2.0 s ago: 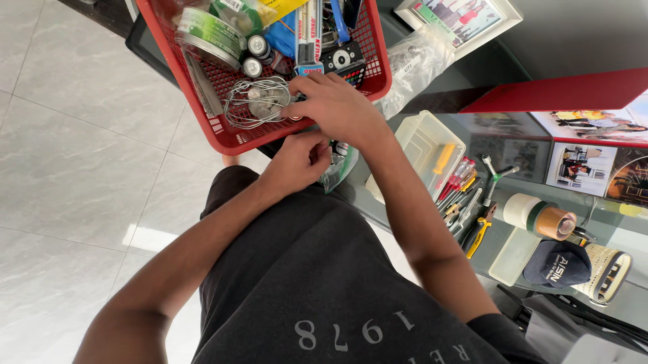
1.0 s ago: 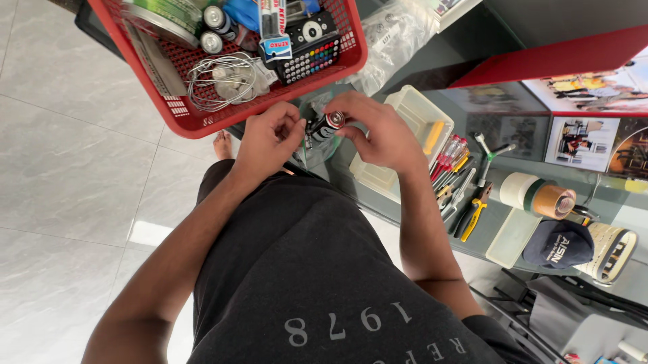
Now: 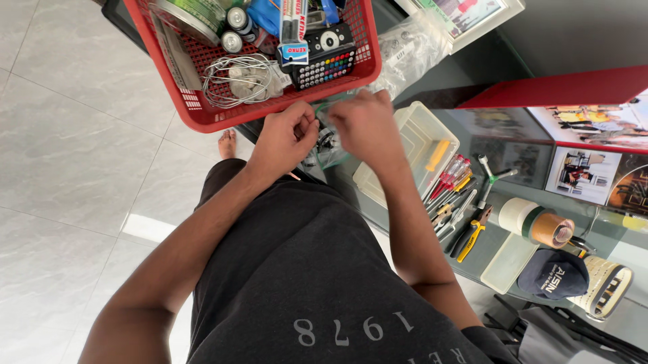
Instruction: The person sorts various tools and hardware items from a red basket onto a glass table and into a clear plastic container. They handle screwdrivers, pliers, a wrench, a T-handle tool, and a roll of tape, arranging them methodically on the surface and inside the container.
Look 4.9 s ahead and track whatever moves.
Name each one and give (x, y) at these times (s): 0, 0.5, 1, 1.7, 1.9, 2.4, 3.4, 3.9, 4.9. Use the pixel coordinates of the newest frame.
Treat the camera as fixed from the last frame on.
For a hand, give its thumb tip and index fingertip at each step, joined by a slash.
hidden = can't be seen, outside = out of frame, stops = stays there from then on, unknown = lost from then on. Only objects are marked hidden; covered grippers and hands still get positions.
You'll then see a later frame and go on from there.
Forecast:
large black and silver battery: (240, 20) (238, 31) (324, 94) (324, 147) (323, 146) (319, 153) (327, 146) hidden hidden
large black and silver battery: (232, 42) (232, 42) (232, 42) (232, 42) (232, 42) (232, 42) (335, 116) (322, 142) hidden
clear zip bag with green seal: (327, 142) (332, 153) (331, 143) (323, 143) (323, 144) (332, 145) (331, 142) (324, 143) (335, 130)
left hand: (317, 125)/(311, 124) (327, 140)/(321, 137) (321, 131)/(315, 129) (318, 127)/(314, 127) (320, 130)/(315, 128) (319, 129)/(313, 127) (317, 128)/(313, 126) (316, 128)/(310, 123) (326, 147)/(316, 136)
right hand: (333, 119)/(333, 116) (255, 45)/(231, 12) (343, 104)/(340, 71) (328, 158)/(323, 143) (326, 151)/(321, 135) (276, 54)/(269, 34) (347, 125)/(349, 105) (326, 153)/(324, 140) (168, 83)/(189, 55)

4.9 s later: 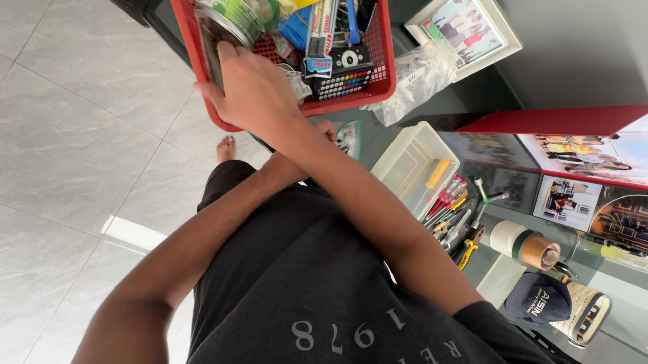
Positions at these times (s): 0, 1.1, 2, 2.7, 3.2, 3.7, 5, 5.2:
clear zip bag with green seal: (346, 141) (345, 149) (351, 148) (358, 163) (358, 155) (359, 162) (355, 175) (348, 175)
red Eveready battery pack: (211, 56) (355, 144) (352, 138) (379, 156) (386, 155) (383, 169) (290, 58) (311, 48)
left hand: (336, 156)/(327, 145) (334, 139)/(329, 135) (332, 138)/(329, 135) (339, 196)/(346, 125) (349, 176)/(359, 121) (351, 173)/(360, 137) (344, 175)/(360, 150) (337, 170)/(359, 150)
right hand: (199, 79)/(221, 55) (381, 133)/(364, 127) (368, 114)/(365, 115) (402, 153)/(404, 154) (408, 154)/(407, 154) (403, 170)/(403, 173) (322, 76)/(329, 59) (345, 50)/(350, 35)

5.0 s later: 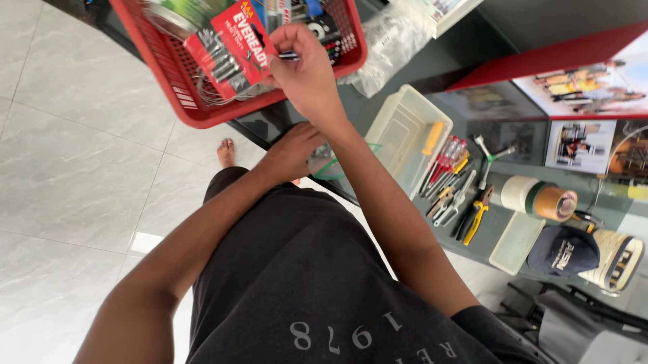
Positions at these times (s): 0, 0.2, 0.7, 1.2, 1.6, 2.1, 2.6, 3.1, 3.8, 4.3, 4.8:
clear zip bag with green seal: (334, 161) (328, 161) (334, 142) (335, 136) (339, 135) (333, 134) (338, 141) (353, 148) (347, 151) (341, 149) (337, 148)
red Eveready battery pack: (233, 51) (253, 35) (267, 45) stops
left hand: (323, 162)/(334, 134) (316, 159)/(333, 133) (320, 148)/(339, 122) (319, 116)/(312, 131) (321, 125)/(321, 119) (322, 152)/(322, 143) (317, 141)/(311, 137) (350, 162)/(355, 149) (339, 163)/(340, 151) (333, 159)/(333, 152) (328, 158)/(326, 151)
right hand: (272, 63)/(274, 43) (290, 30)/(289, 12) (360, 154)/(358, 120) (357, 129)/(365, 123) (360, 133)/(361, 122) (339, 151)/(338, 150) (365, 149)/(367, 143) (370, 156)/(370, 156) (360, 159)/(362, 160) (348, 156)/(352, 158) (345, 155)/(349, 156)

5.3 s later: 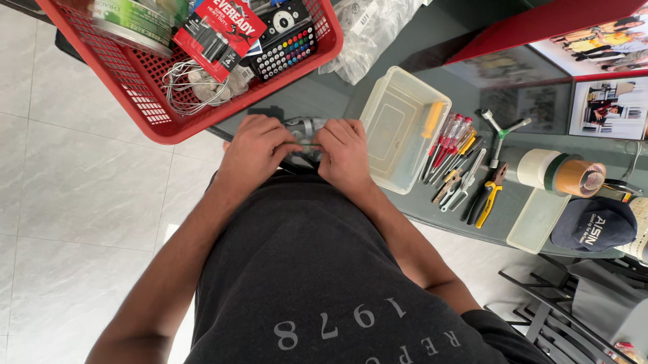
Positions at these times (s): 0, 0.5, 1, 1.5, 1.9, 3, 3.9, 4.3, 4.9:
clear zip bag with green seal: (304, 135) (315, 134) (326, 134) (341, 129) (473, 52) (463, 23) outside stops
round tin with green label: (135, 22) (135, 22) (135, 22) (135, 22) (135, 22) (135, 22) (135, 22) (135, 22) (220, 47)
left hand: (295, 150)/(290, 142) (301, 146)/(285, 140) (302, 145)/(288, 143) (312, 128)/(295, 125) (418, 34)/(398, 37) (427, 38)/(409, 39) (359, 102)/(354, 61) (256, 80)/(251, 45) (197, 51)/(204, 8)
right hand: (318, 144)/(317, 143) (336, 142)/(334, 144) (359, 137)/(358, 136) (372, 128)/(376, 130) (489, 61)/(490, 61) (466, 9)/(469, 2) (410, 50)/(432, 7) (327, 65)/(334, 19) (276, 67)/(287, 23)

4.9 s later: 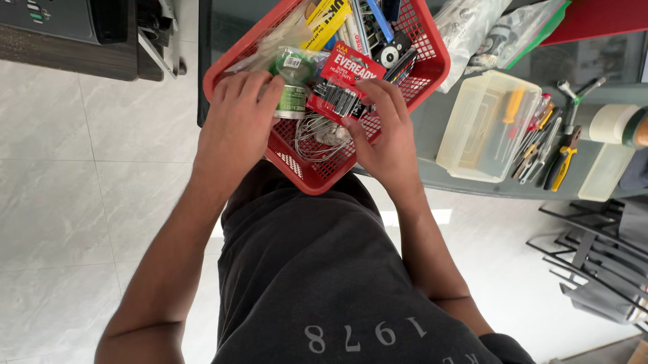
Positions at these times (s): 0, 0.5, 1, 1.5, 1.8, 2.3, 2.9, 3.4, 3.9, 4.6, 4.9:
red Eveready battery pack: (345, 84) (345, 84) (345, 84) (345, 84) (345, 84) (345, 84) (345, 84) (345, 84) (345, 84) (345, 84) (330, 94)
round tin with green label: (286, 100) (319, 105) (326, 112) (337, 143) (359, 135) (394, 137) (402, 156) (440, 157) (385, 152) (377, 141) (372, 140)
green tape roll in clear wrapper: (296, 66) (296, 66) (296, 66) (296, 66) (259, 91) (255, 110) (353, 145) (392, 153) (385, 129) hidden hidden
left hand: (270, 111)/(278, 76) (302, 103)/(295, 81) (285, 100)/(290, 97) (300, 131)/(309, 128) (255, 108)/(255, 65) (243, 111)/(243, 96) (338, 137)/(332, 117) (375, 149)/(372, 128) (354, 149)/(360, 111) (344, 139)/(322, 111) (331, 114)/(276, 65)
right hand: (346, 120)/(359, 83) (335, 143)/(355, 79) (325, 167)/(357, 84) (324, 179)/(349, 109) (337, 169)/(370, 117) (365, 161)/(410, 112) (364, 181)/(434, 118) (397, 170)/(471, 132) (357, 172)/(409, 124) (355, 158)/(397, 114) (349, 158)/(401, 113)

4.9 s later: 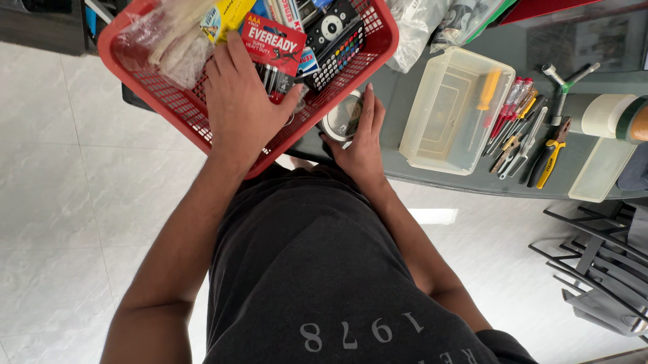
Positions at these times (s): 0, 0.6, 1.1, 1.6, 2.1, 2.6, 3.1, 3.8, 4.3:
red Eveready battery pack: (271, 56) (356, 62) (457, 1) outside (465, 6) (465, 6) (465, 6) (465, 6) hidden
round tin with green label: (343, 115) (347, 115) (352, 114) (352, 114) (352, 114) (352, 114) (352, 114) (363, 85) (347, 80)
red plastic basket: (248, 53) (248, 53) (248, 53) (248, 53) (259, 45) (256, 44) (260, 32) stops
left hand: (297, 87)/(229, 30) (357, 118)/(321, 19) (336, 111)/(312, 44) (238, 96)/(211, 62) (170, 98)/(102, 42) (198, 116)/(117, 73) (197, 110)/(111, 60) (257, 100)/(238, 62) (348, 151)/(356, 113)
right hand: (323, 136)/(373, 86) (365, 117)/(368, 80) outside outside (373, 55)/(400, 16) (369, 14)/outside (341, 137)/(381, 77) (334, 109)/(390, 64) (355, 145)/(410, 103)

